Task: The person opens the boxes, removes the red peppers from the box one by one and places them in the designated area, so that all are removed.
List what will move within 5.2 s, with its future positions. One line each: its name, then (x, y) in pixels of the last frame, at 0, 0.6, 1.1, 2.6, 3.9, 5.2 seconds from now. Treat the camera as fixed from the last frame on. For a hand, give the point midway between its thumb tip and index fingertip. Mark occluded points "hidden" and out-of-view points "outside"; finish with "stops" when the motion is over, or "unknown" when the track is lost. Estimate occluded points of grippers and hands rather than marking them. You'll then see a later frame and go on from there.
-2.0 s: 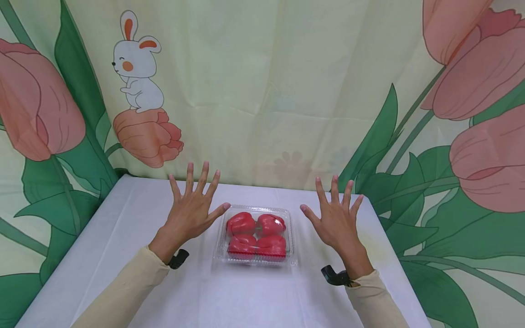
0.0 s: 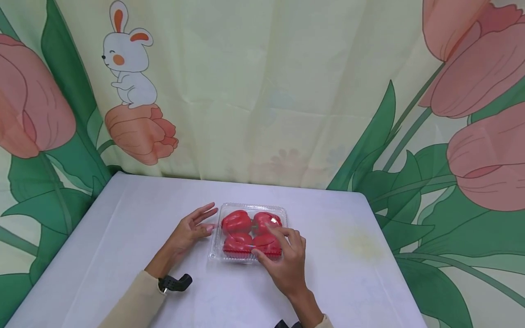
clear plastic box lid: (252, 231) (252, 231) (252, 231) (252, 229) (253, 224) (254, 219)
left hand: (216, 216) (216, 221) (216, 223) (219, 229) stops
right hand: (262, 239) (237, 257) (232, 264) (235, 256) (243, 240) (245, 233)

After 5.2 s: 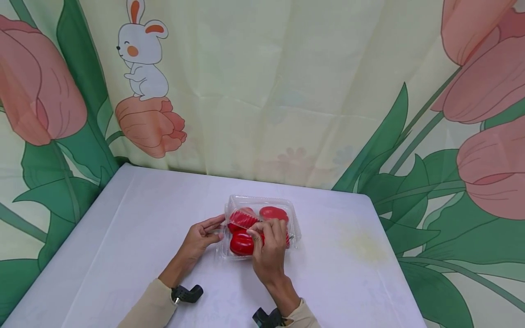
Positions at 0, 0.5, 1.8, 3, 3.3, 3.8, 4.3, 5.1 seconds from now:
clear plastic box lid: (261, 216) (265, 210) (263, 192) (266, 186) (266, 185) (265, 183) stops
right hand: (252, 229) (255, 216) (271, 184) (307, 176) (310, 175) (308, 174) (304, 178) (295, 193)

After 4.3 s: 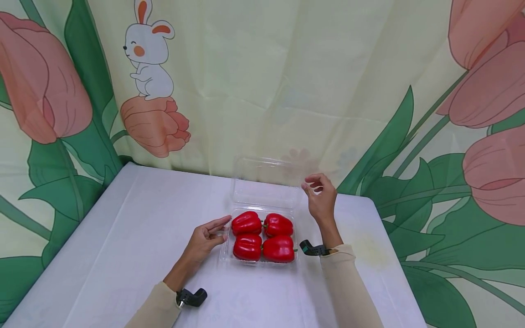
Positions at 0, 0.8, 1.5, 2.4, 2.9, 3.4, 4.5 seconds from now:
right hand: (308, 180) (298, 194) (298, 197) (292, 212) (285, 234) (280, 246) (280, 245)

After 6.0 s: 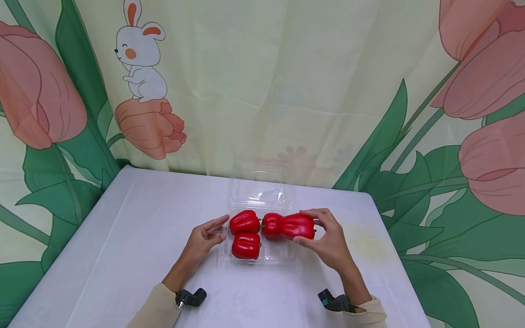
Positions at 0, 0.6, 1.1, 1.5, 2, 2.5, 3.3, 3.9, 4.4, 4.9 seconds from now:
red bell pepper: (298, 227) (312, 217) (316, 218) stops
right hand: (300, 226) (316, 215) (321, 215) stops

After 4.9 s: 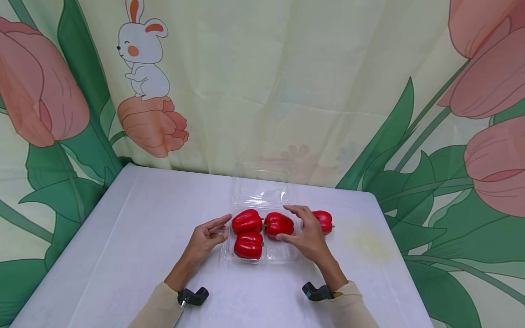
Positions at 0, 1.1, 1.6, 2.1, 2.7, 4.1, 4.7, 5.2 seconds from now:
red bell pepper: (279, 225) (279, 224) (278, 225) (281, 224) (287, 222) (316, 233) (323, 242) (323, 244)
right hand: (283, 221) (277, 226) (277, 227) (279, 226) (286, 223) (316, 233) (324, 241) (323, 243)

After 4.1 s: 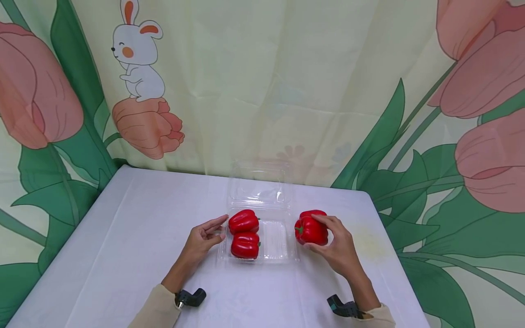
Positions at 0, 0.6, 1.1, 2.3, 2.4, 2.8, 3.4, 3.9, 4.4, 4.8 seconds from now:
red bell pepper: (312, 231) (320, 240) (319, 242) stops
right hand: (312, 232) (320, 240) (319, 242) (315, 242) (315, 240) (310, 235) (286, 235) (268, 239) (254, 242) (247, 243)

